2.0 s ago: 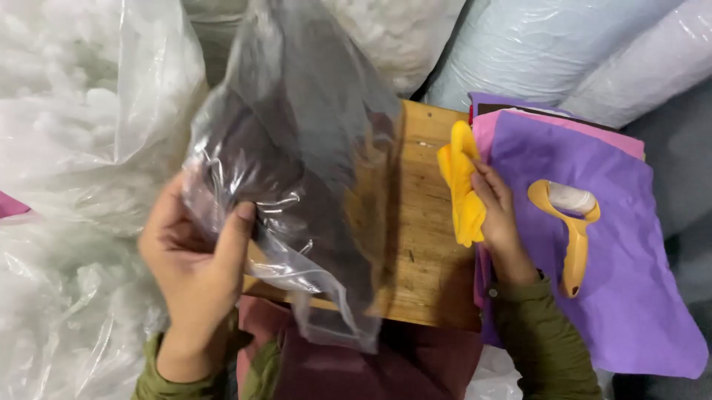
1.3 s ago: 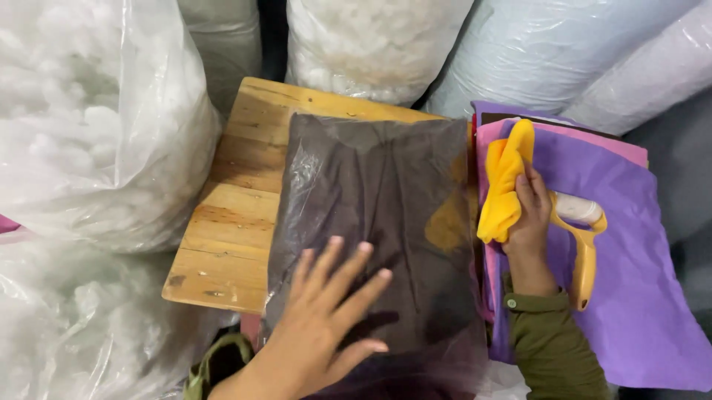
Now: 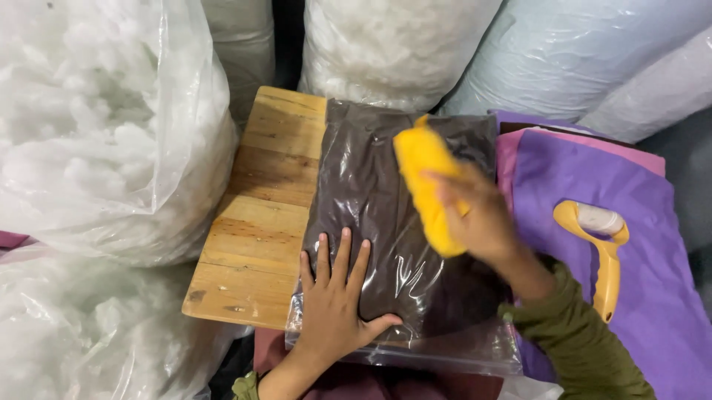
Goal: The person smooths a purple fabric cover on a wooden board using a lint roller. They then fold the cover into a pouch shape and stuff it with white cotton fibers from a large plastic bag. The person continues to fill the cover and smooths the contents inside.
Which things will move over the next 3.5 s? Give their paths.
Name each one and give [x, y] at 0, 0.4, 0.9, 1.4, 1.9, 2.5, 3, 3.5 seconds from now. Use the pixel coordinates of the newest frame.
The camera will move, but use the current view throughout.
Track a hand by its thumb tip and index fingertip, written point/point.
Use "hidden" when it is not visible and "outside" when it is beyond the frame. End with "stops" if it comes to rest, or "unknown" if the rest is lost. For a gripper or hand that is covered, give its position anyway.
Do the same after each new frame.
brown fabric in clear plastic bag: [403, 236] [403, 236] [403, 236] [403, 236] [403, 236] [409, 231] [369, 261] outside
yellow cloth: [428, 187] [360, 160] [380, 223] [489, 148] [423, 252] [491, 230] [487, 225] [455, 233]
left hand: [406, 322]/[367, 242] [402, 322]/[365, 245] [402, 318]/[367, 243] [403, 320]/[366, 243] [403, 320]/[367, 244] [340, 226]/[304, 190] [327, 278]/[303, 231] outside
right hand: [446, 195]/[427, 176] [382, 168]/[356, 156] [406, 230]/[378, 219] [494, 158]/[487, 137] [435, 261]/[418, 244] [486, 248]/[489, 217] [485, 233]/[491, 210] [455, 233]/[458, 210]

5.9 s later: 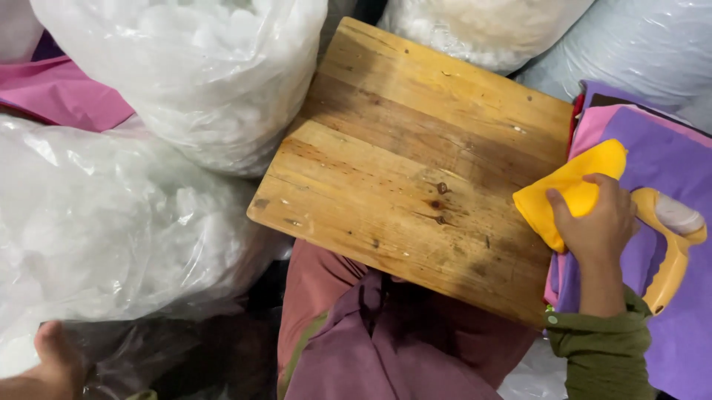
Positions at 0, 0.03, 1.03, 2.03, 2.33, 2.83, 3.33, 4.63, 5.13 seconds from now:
yellow cloth: [570, 191] [569, 191] [543, 204] [543, 204] [537, 199] [613, 262] [700, 275] [701, 236] [701, 236]
lint roller with yellow handle: [673, 239] [673, 239] [673, 239] [641, 229] [619, 219] [710, 257] outside [451, 81] [505, 124]
purple zippered fabric cover: [656, 250] [656, 250] [656, 250] [656, 250] outside outside [488, 180] [435, 172] [435, 172]
right hand: [553, 193]/[588, 181] [551, 193]/[585, 180] [595, 230]/[616, 199] [569, 246]/[603, 233] [528, 240]/[565, 237] [623, 289]/[635, 285] outside [475, 76]/[464, 76] [529, 123]/[518, 118]

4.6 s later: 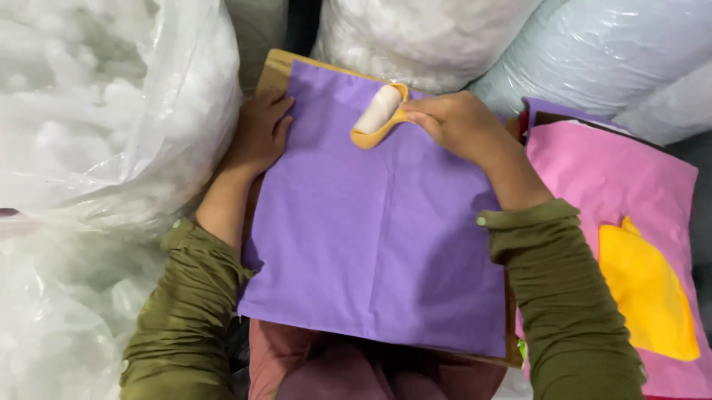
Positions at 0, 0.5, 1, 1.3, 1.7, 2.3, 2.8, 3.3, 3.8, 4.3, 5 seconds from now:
lint roller with yellow handle: [389, 116] [450, 155] [448, 191] [346, 130] [420, 177] [443, 232] [335, 190] [494, 281] [281, 250] [488, 303] [452, 126]
left hand: [292, 117]/[296, 101] [291, 119]/[296, 98] [291, 120]/[297, 98] [288, 119]/[296, 100] [290, 120]/[297, 101] [297, 126]/[299, 105] [292, 125]/[296, 104] [293, 126]/[296, 103] [291, 126]/[295, 103] [338, 152]/[341, 119] [350, 171]/[347, 129]
right hand: [412, 112]/[402, 110] [473, 156]/[462, 149] [465, 191]/[462, 187] [359, 124]/[360, 129] [436, 173]/[443, 184] [462, 235]/[461, 234] [353, 194]/[351, 190] [515, 289]/[505, 278] [300, 263]/[312, 247] [522, 316]/[493, 292] [465, 136]/[459, 129]

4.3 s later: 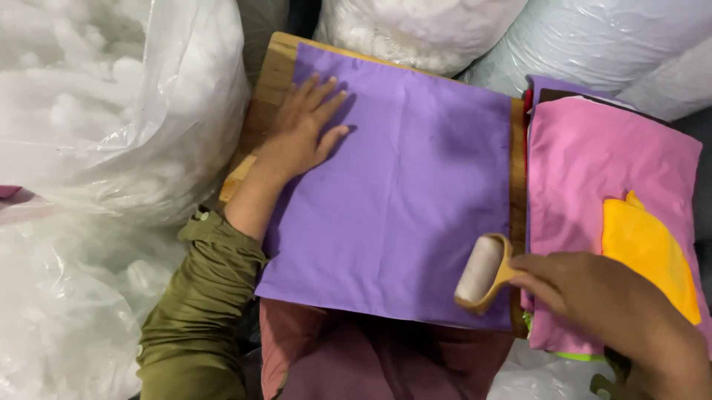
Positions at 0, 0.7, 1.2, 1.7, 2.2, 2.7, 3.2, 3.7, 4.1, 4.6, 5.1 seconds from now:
lint roller with yellow handle: [495, 272] [457, 100] [502, 179] [473, 119] [497, 279] [473, 283] [564, 179] outside [601, 42] [402, 85] [439, 123]
purple zippered fabric cover: [392, 191] [392, 191] [392, 191] [392, 191] [392, 191] [393, 198] [425, 287] [424, 192] [404, 178] [397, 178] [397, 178]
left hand: [344, 128]/[346, 95] [356, 148]/[352, 106] [356, 147]/[350, 107] [354, 146]/[349, 107] [354, 244]/[344, 179] [260, 299]/[268, 279] outside [305, 11]/outside [363, 147]/[356, 100] [334, 137]/[330, 103] [326, 131]/[312, 94]
right hand: [528, 284]/[500, 262] [471, 110]/[464, 103] [518, 189]/[506, 189] [486, 132]/[477, 124] [512, 317]/[529, 303] [492, 334]/[512, 323] outside [624, 48]/[669, 49] [569, 88]/[592, 102] [418, 101]/[411, 85] [457, 127]/[448, 123]

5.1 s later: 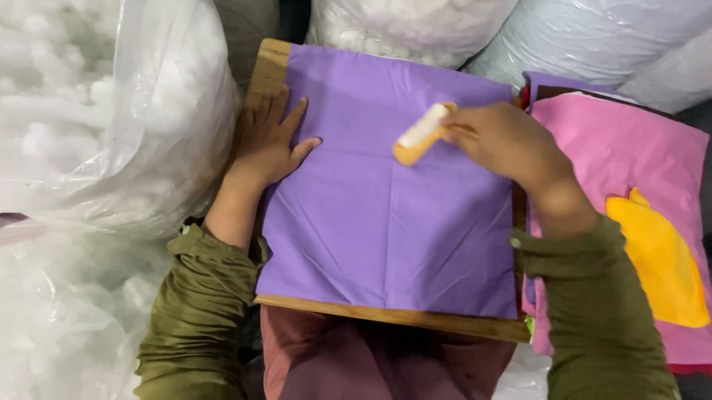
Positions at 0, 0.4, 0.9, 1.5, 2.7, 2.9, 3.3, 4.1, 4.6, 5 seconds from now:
lint roller with yellow handle: [431, 132] [489, 211] [330, 110] [497, 256] [513, 207] [479, 129] [469, 117] [552, 142] [579, 160] [579, 160]
purple zippered fabric cover: [392, 187] [392, 187] [392, 187] [392, 187] [392, 187] [392, 187] [392, 187] [392, 187] [385, 190] [383, 202]
left hand: [318, 143]/[303, 106] [298, 137]/[290, 103] [290, 129]/[284, 104] [298, 169]/[286, 123] [421, 312]/[427, 261] [424, 319]/[425, 260] [422, 315]/[425, 262] [380, 174]/[385, 153] [365, 143]/[369, 134] [360, 147]/[358, 142]
right hand: [449, 136]/[440, 132] [514, 220]/[498, 206] [346, 114]/[342, 111] [521, 269]/[506, 254] [540, 228]/[527, 205] [502, 137]/[494, 131] [488, 134]/[483, 117] [538, 153]/[549, 133] [431, 93]/[429, 77] [407, 188]/[406, 181]

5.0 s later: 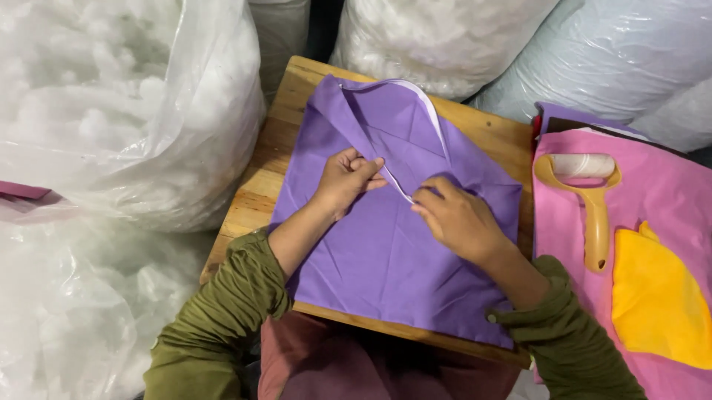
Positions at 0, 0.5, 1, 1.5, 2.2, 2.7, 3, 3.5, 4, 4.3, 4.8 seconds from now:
purple zippered fabric cover: [395, 217] [405, 219] [414, 205] [480, 130] [440, 154] [415, 159] [423, 140] [422, 146] [429, 163] [415, 157] [429, 168]
left hand: [377, 163]/[374, 158] [404, 140]/[398, 111] [351, 99]/[356, 95] [364, 108]/[369, 39] [359, 180]/[350, 179] [308, 126]/[320, 105] [297, 103]/[290, 51] [334, 147]/[328, 133] [318, 112]/[329, 113] [305, 90]/[330, 81] [333, 102]/[346, 116]
right hand: [420, 205]/[419, 198] [462, 214]/[470, 178] [518, 157]/[515, 149] [566, 153]/[625, 178] [553, 147]/[541, 135] [548, 165]/[528, 155] [552, 145]/[530, 135] [518, 169]/[521, 158] [524, 152]/[519, 144] [499, 181]/[497, 162] [508, 176]/[496, 169]

